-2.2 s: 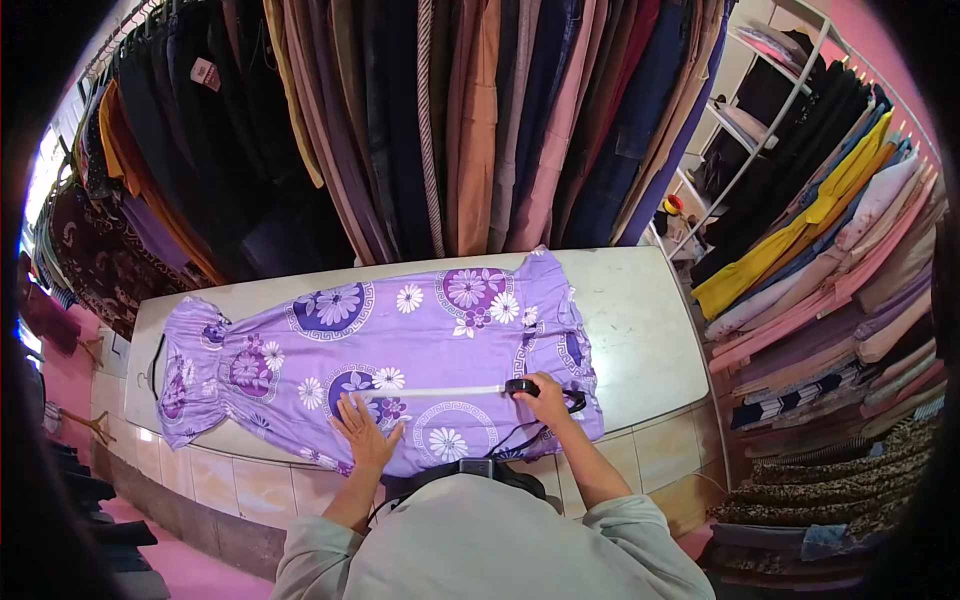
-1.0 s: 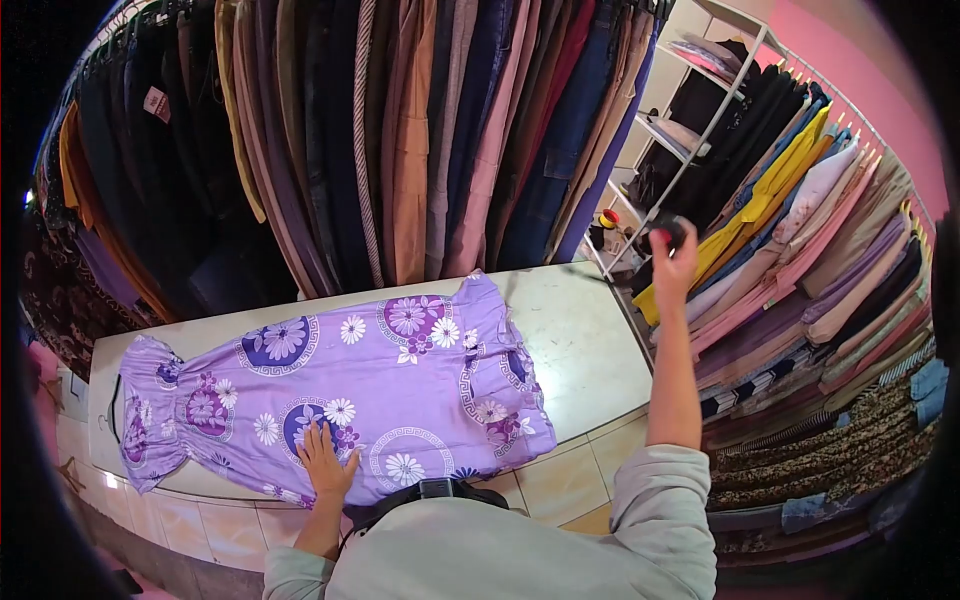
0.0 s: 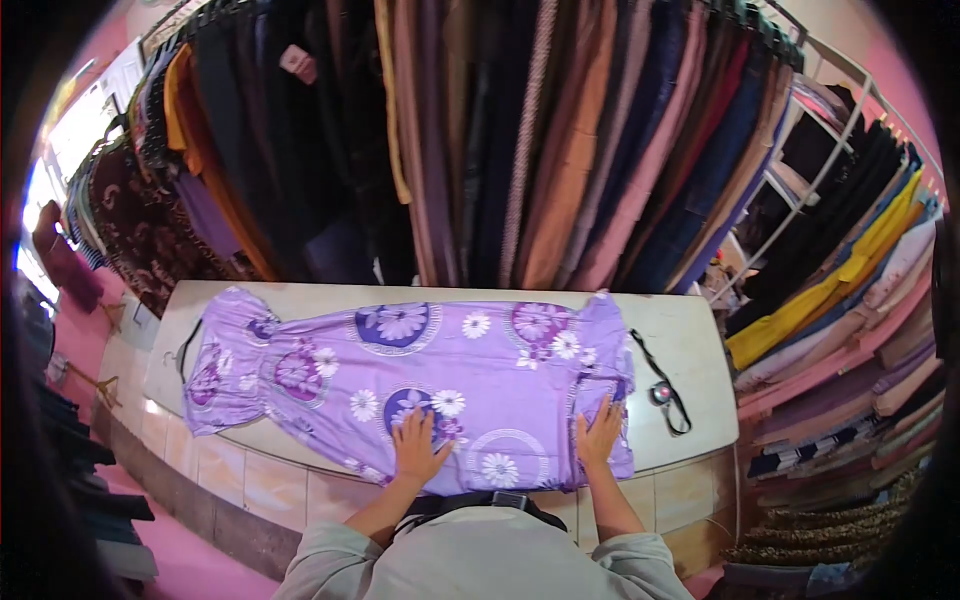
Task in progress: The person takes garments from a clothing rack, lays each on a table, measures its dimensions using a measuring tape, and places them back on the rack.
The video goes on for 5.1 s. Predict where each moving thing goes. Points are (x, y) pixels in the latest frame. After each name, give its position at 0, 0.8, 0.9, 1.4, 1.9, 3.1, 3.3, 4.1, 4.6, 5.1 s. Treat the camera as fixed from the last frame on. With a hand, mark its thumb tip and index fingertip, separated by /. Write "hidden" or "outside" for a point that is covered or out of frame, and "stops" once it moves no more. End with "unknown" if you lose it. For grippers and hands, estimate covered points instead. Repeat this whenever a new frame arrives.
purple floral dress on black hanger: (402, 384) (356, 388) (355, 390) (329, 417) (235, 442) (108, 392) (100, 355) (96, 217) (112, 198) (108, 199)
left hand: (447, 442)/(423, 413) (192, 396)/(184, 401) (192, 391)/(186, 396) (171, 357)/(172, 359) (147, 358)/(149, 346) (80, 327)/(83, 316) (80, 297)/(83, 289) unknown
right hand: (578, 418)/(609, 397) (378, 430)/(397, 401) (370, 437)/(378, 410) (342, 530)/(349, 521) (184, 473)/(182, 495) (56, 388)/(60, 383) (48, 358)/(51, 352) (70, 197)/(71, 186) (92, 168)/(92, 158) (91, 174)/(90, 163)

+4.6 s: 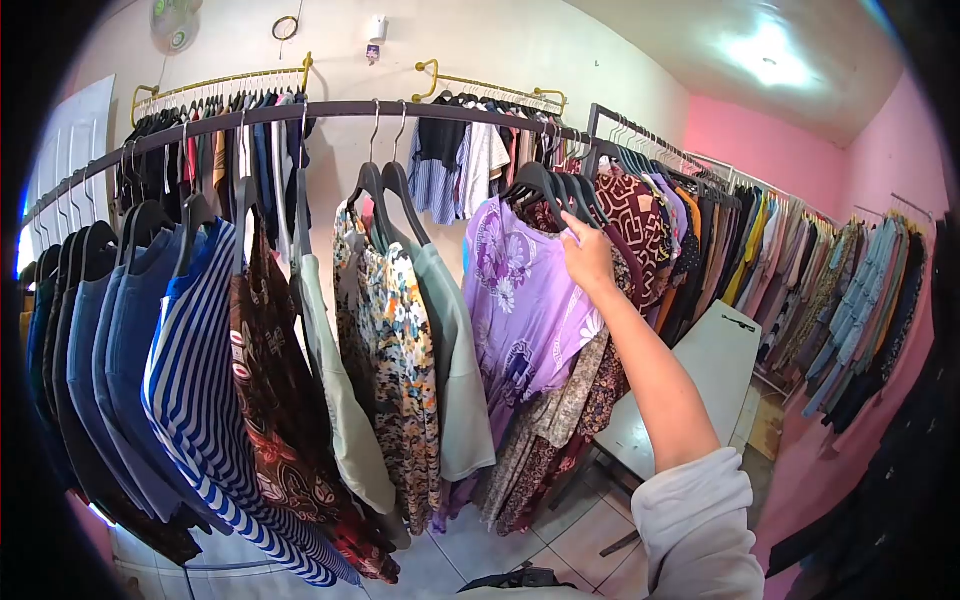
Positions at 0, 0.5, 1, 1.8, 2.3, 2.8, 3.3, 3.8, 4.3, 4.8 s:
purple floral dress on black hanger: (518, 333) (522, 331) (546, 334) (546, 334) (546, 334) (546, 334) (546, 334) hidden hidden hidden
green lettered T-shirt with pink tag on hanger: (456, 367) (456, 367) (462, 364) (540, 410) (654, 511) (803, 501) (818, 455) (816, 404) (805, 410) (805, 397)
right hand: (565, 236)/(565, 213) (558, 250)/(565, 221) (426, 250)/(437, 241) (622, 344)/(631, 336) (780, 463)/(789, 455) (885, 461)/(890, 460) (871, 428)/(876, 430) (871, 375)/(874, 375) (867, 359)/(869, 358) (850, 338)/(849, 339)

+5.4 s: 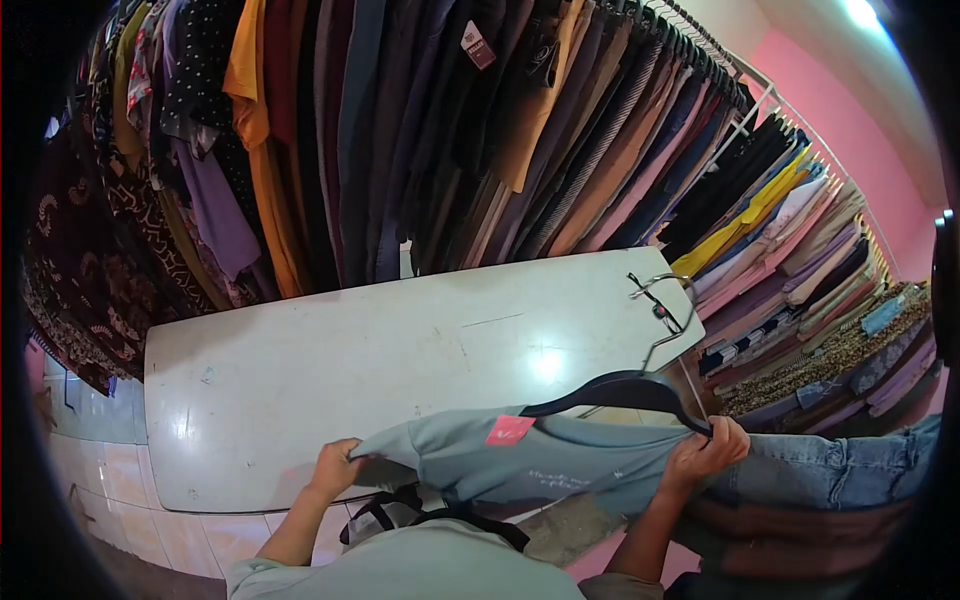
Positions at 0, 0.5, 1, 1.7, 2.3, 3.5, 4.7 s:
green lettered T-shirt with pink tag on hanger: (540, 477) (537, 387) (492, 387) (477, 374) (482, 373) (468, 383) (469, 381)
left hand: (366, 463)/(367, 455) (352, 431)/(347, 433) (347, 414)/(340, 412) (433, 371)/(403, 352) (431, 372)/(401, 351) (299, 376)/(278, 371) (330, 394)/(322, 391)
right hand: (710, 429)/(720, 416) (688, 268)/(692, 262) (524, 286)/(528, 283) (513, 272)/(526, 254) (577, 320)/(588, 300) (554, 359)/(558, 336) unknown

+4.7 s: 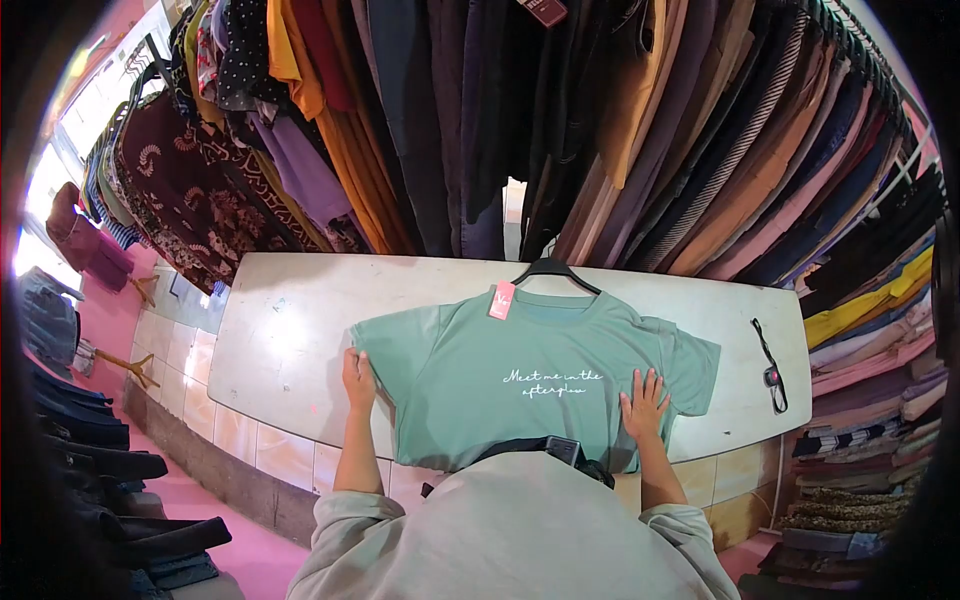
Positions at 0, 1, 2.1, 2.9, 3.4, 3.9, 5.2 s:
black retractable measuring tape with strap: (771, 376) (771, 376) (771, 376) (771, 376) (771, 376) (771, 381) (611, 374)
green lettered T-shirt with pink tag on hanger: (533, 384) (538, 385) (539, 390) (542, 384) (552, 384) (541, 384) (541, 384)
left hand: (368, 355)/(361, 349) (429, 325)/(422, 304) (438, 310)/(425, 306) (467, 307)/(461, 294) (432, 350)/(407, 325) (413, 375)/(397, 354) (514, 359)/(514, 351)

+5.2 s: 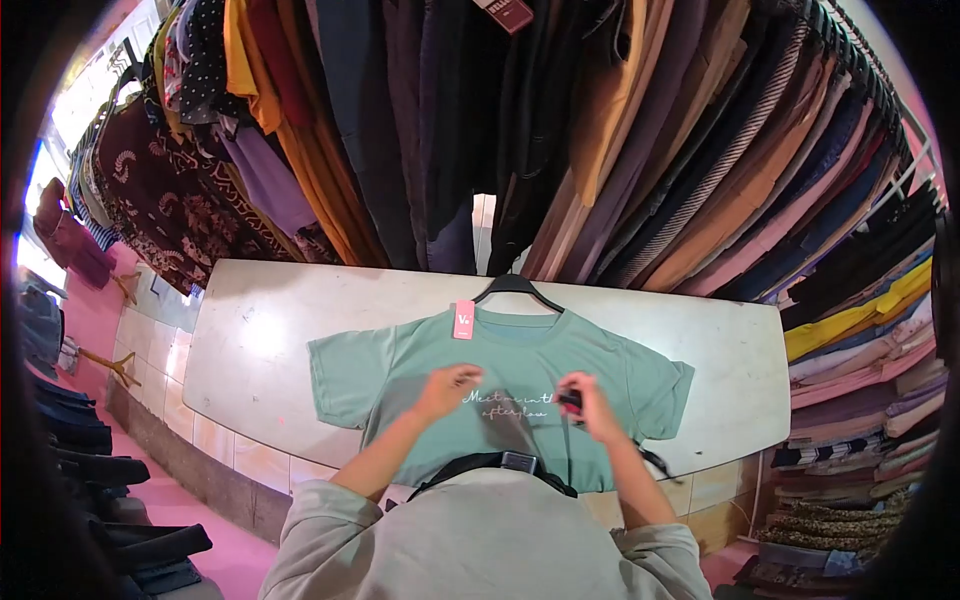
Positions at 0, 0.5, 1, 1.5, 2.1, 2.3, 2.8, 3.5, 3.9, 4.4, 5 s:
black retractable measuring tape with strap: (570, 400) (506, 385) (552, 367) (647, 337) (648, 339) (646, 341) (541, 381) (806, 541) (657, 460) (696, 420) (687, 440)
green lettered T-shirt with pink tag on hanger: (506, 397) (506, 397) (506, 397) (506, 397) (506, 397) (506, 397) (506, 397) (506, 397) (506, 397) (534, 408) (533, 415)
left hand: (473, 379)/(475, 370) (479, 384)/(481, 385) (391, 335)/(388, 336) (390, 334)/(386, 336) (391, 333)/(386, 336) (391, 333)/(385, 337) (474, 385)/(470, 379) (474, 422)/(454, 375) (471, 423)/(442, 382) (504, 402)/(486, 370) unknown
right hand: (590, 373)/(566, 387) (498, 389)/(505, 380) (545, 369)/(547, 369) (635, 345)/(637, 346) (631, 348)/(639, 350) (629, 350)/(638, 352) (525, 391)/(542, 353) (816, 519)/(816, 514) (648, 462)/(660, 442) (675, 427)/(684, 405) (671, 448)/(684, 419)

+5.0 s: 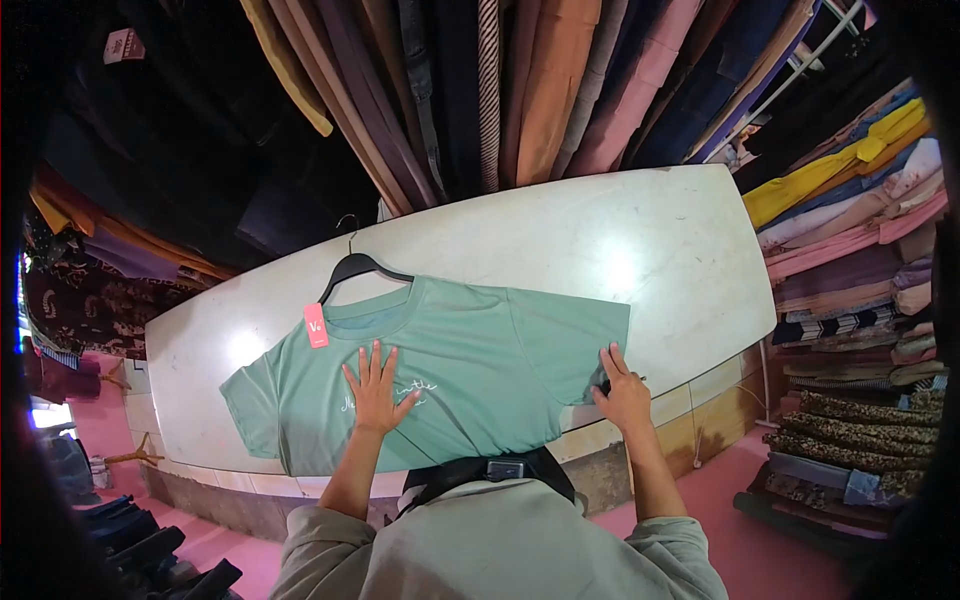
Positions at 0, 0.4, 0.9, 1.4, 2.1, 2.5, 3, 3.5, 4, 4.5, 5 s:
black retractable measuring tape with strap: (606, 387) (610, 397) (624, 348) (496, 325) (527, 292) (529, 293) (549, 321) (597, 415) (582, 427) (634, 360) (658, 311)
right hand: (599, 390)/(607, 350) (601, 399)/(610, 359) (613, 349)/(625, 313) (480, 325)/(495, 315) (514, 295)/(521, 294) (519, 297)/(523, 294) (536, 320)/(541, 321) (588, 407)/(587, 407) (577, 422)/(581, 419) (623, 354)/(626, 353) (645, 330)/(650, 312)

